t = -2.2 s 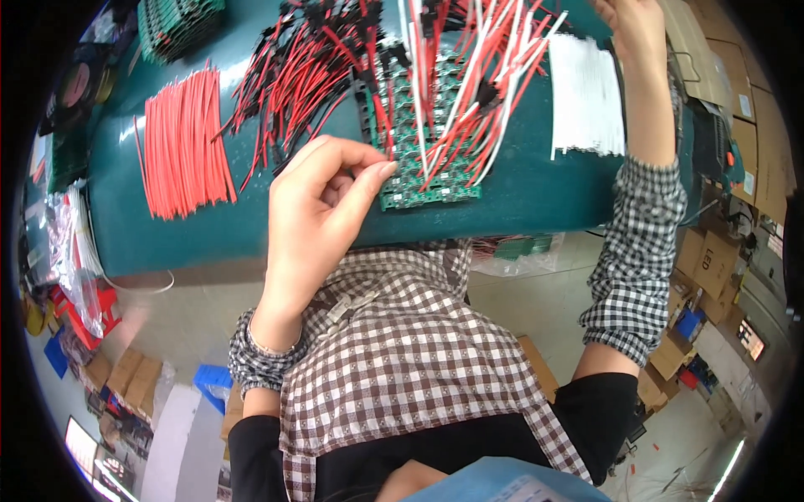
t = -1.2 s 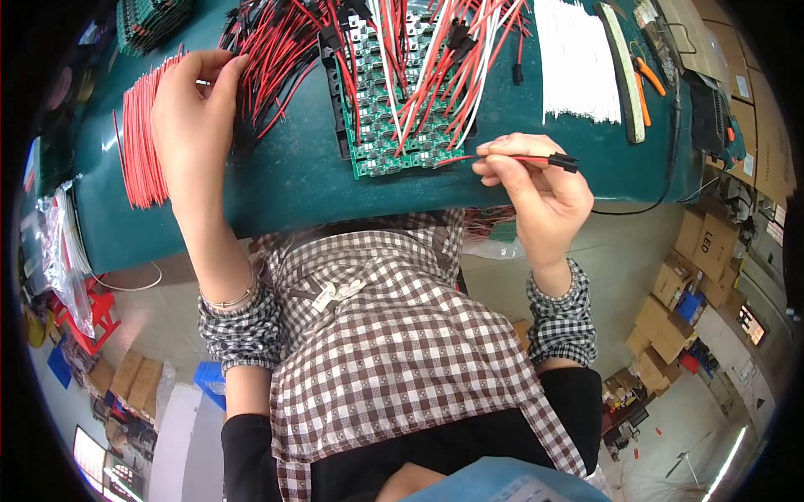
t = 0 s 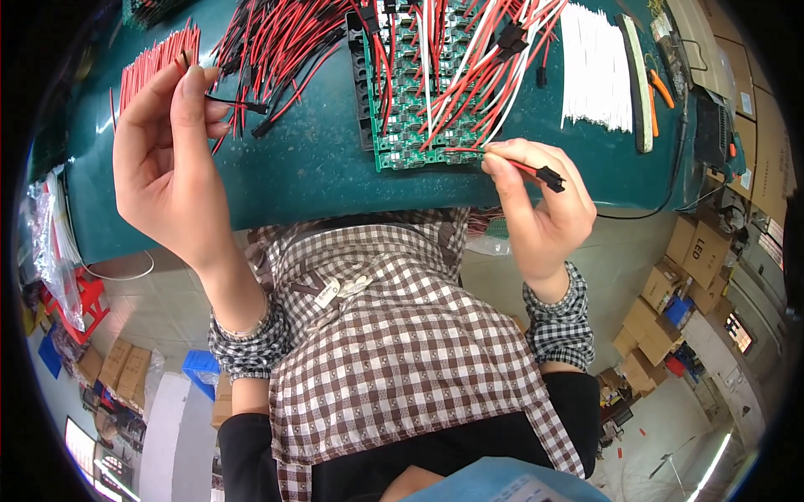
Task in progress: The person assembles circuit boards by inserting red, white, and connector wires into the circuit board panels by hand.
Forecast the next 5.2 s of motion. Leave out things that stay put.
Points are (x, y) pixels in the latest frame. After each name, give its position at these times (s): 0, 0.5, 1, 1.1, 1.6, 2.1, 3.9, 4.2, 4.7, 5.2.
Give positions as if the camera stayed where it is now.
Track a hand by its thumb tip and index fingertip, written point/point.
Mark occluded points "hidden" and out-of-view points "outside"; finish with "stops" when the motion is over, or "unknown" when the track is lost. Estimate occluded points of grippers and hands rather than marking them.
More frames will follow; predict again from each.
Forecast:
red and black connector wire: (513, 162) (496, 168) (477, 94) (486, 88) (486, 88) (486, 88) hidden hidden hidden hidden
red and black connector wire: (216, 99) (227, 115) (298, 163) (310, 166) (458, 193) (487, 200) (492, 143) (497, 139) (500, 139) (505, 144)
left hand: (189, 77)/(177, 64) (196, 99)/(184, 82) (222, 146)/(227, 109) (232, 153)/(235, 118) (376, 213)/(368, 193) (423, 235)/(434, 214) (407, 180)/(418, 161) (412, 178)/(424, 160) (416, 180)/(427, 159) (421, 178)/(434, 157)
right hand: (485, 159)/(501, 144) (478, 156)/(492, 147) (460, 133)/(479, 129) (477, 147)/(495, 135) (478, 198)/(482, 169) (457, 221)/(447, 203) (482, 150)/(480, 140) (486, 145)/(487, 138) (487, 147)/(488, 140) (494, 150)/(493, 142)

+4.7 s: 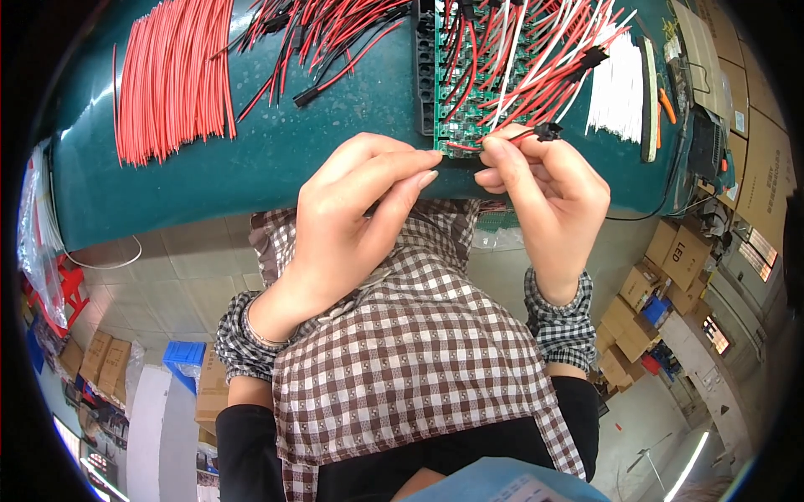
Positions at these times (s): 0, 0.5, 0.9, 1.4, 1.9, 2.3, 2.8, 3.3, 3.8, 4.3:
red and black connector wire: (505, 141) (510, 145) (511, 145) (509, 135) (510, 130) (508, 128) (499, 127) (489, 125) (468, 93) (331, 67)
left hand: (417, 178)/(432, 157) (423, 176)/(439, 156) (424, 176)/(440, 155) (426, 177)/(441, 156) (429, 180)/(445, 144) (432, 182)/(446, 147) (440, 189)/(458, 147) (425, 182)/(432, 150) (417, 184)/(423, 155) (169, 146)/(162, 116)

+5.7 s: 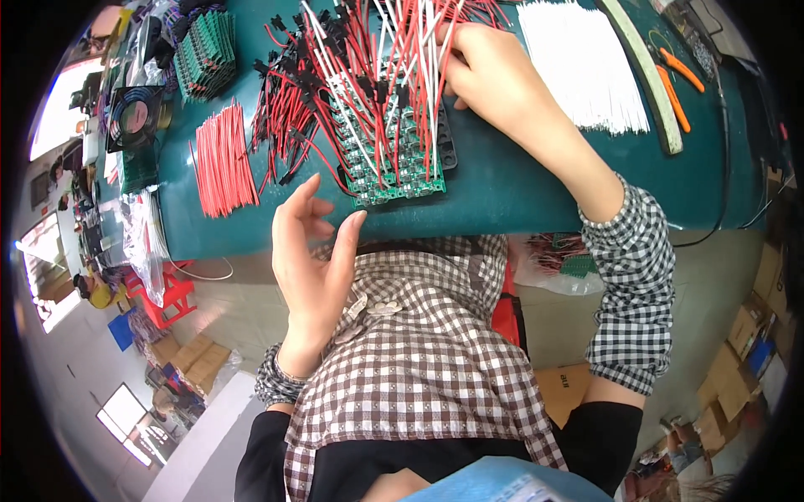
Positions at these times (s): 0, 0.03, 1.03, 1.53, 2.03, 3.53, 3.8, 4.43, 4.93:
green circuit board panel filled with wires: (387, 136) (386, 136) (368, 127) (377, 128) (385, 119) (386, 2) outside outside outside
left hand: (356, 218)/(318, 179) (354, 218)/(317, 182) (395, 181)/(323, 122) (401, 197)/(334, 134) (371, 196)/(351, 188) (336, 61)/(334, 62) outside outside outside
right hand: (432, 50)/(429, 52) (431, 52)/(429, 53) (409, 55)/(410, 53) (423, 59)/(417, 51) (431, 47)/(437, 48) outside outside outside outside

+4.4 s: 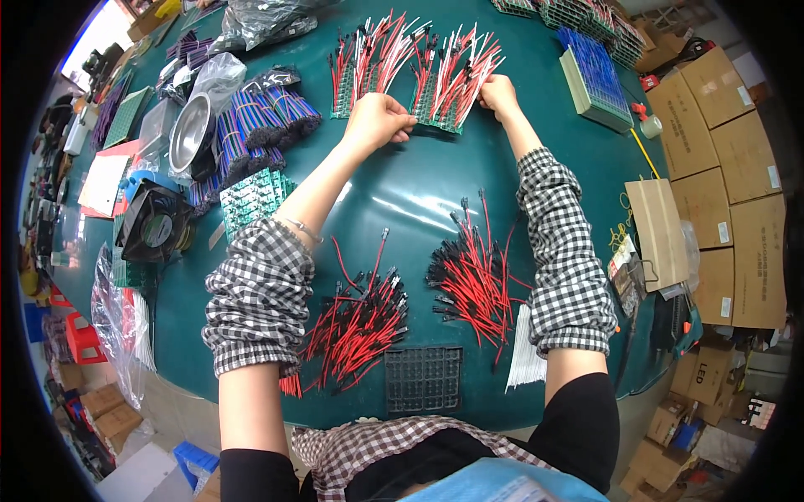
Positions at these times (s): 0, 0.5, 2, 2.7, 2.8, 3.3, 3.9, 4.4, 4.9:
green circuit board panel filled with wires: (442, 100) (423, 93) hidden hidden hidden hidden hidden (397, 122) hidden
black plastic grid tray: (422, 379) (422, 379) (422, 379) (406, 380) (405, 384) (401, 392) stops
green circuit board panel: hidden hidden hidden hidden hidden hidden hidden (246, 213) (391, 384)
left hand: (413, 121)/(405, 122) (407, 112)/(401, 115) outside (381, 399)/(376, 374) (380, 399)/(376, 374) (272, 375)/(257, 361) (229, 340)/(222, 344) (274, 219)/(219, 176) (398, 412)/(356, 359)
right hand: (471, 82)/(466, 85) (462, 69)/(469, 78) (487, 334)/(490, 317) (441, 380)/(457, 363) (466, 364)/(478, 350) (554, 336)/(567, 337) (551, 341)/(557, 346) (544, 341)/(556, 335) (431, 381)/(429, 352)

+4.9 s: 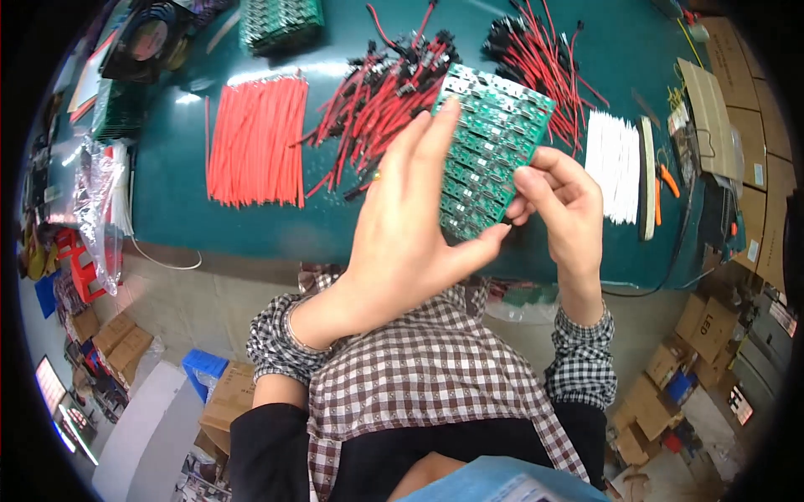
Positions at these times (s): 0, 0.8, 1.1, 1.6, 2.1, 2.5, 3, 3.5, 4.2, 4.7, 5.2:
green circuit board panel: (487, 151) (492, 186) stops
bunch of red wires: hidden hidden hidden (233, 141) (194, 136) (380, 164) (432, 86) (440, 87) (440, 86) (439, 87) (465, 82)
bunch of white wires: hidden hidden hidden (642, 173) (649, 196) (631, 211) (586, 129) (579, 134) (580, 131) (584, 133) (556, 109)
left hand: (479, 221)/(442, 96) (459, 215)/(459, 160) (268, 150)/(239, 126) (231, 145)/(222, 153) (223, 155)/(229, 139) (406, 170)/(407, 151) (460, 134)/(453, 120) (465, 135)/(459, 123) (465, 133)/(459, 126) (464, 131)/(459, 125) (481, 122)/(475, 118)
right hand: (524, 177)/(515, 146) (529, 201)/(534, 188) (629, 184)/(635, 186) (631, 186)/(631, 203) (639, 200)/(634, 200) (613, 203)/(611, 192) (544, 138)/(544, 127) (532, 140)/(536, 132) (530, 140)/(533, 130) (537, 140)/(537, 133) (525, 136)/(528, 118)

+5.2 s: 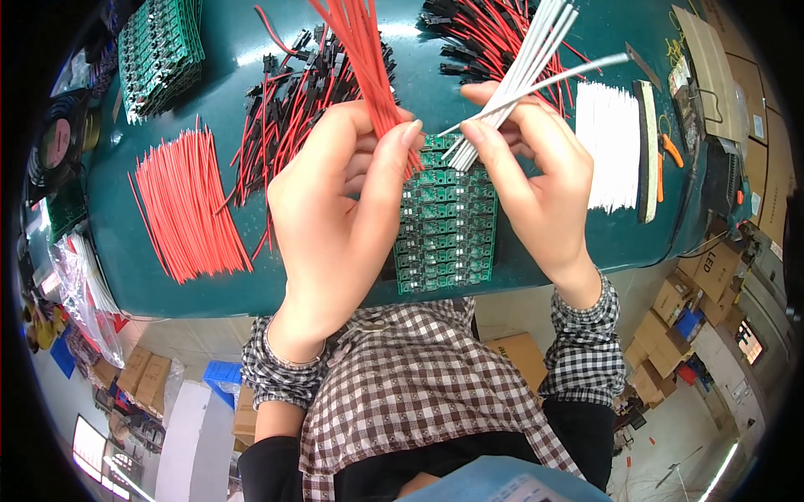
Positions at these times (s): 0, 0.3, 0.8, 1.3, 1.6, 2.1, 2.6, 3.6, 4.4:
bunch of red wires: (374, 82) (381, 81) (400, 80) (366, 108) (377, 103) (387, 92) (389, 89) (374, 115) (394, 101)
bunch of white wires: (513, 85) (508, 84) (513, 78) (545, 114) (531, 111) (523, 93) (549, 96) (518, 114) (514, 104)
single white wire: (533, 88) (525, 77) (519, 96) stops
left hand: (405, 132)/(398, 125) (408, 130)/(401, 124) (410, 129)/(403, 113) (401, 154)/(388, 150) (407, 150)/(393, 140) (410, 142)/(400, 133) (412, 140)/(399, 133) (409, 164)/(396, 157) (415, 156)/(399, 150)
right hand: (473, 129)/(475, 103) (469, 129)/(472, 87) (488, 106)/(485, 76) (478, 135)/(490, 127) (472, 139)/(484, 129) (476, 135)/(491, 104) (492, 133)/(501, 115) (459, 153)/(476, 134) (475, 145)/(486, 116)

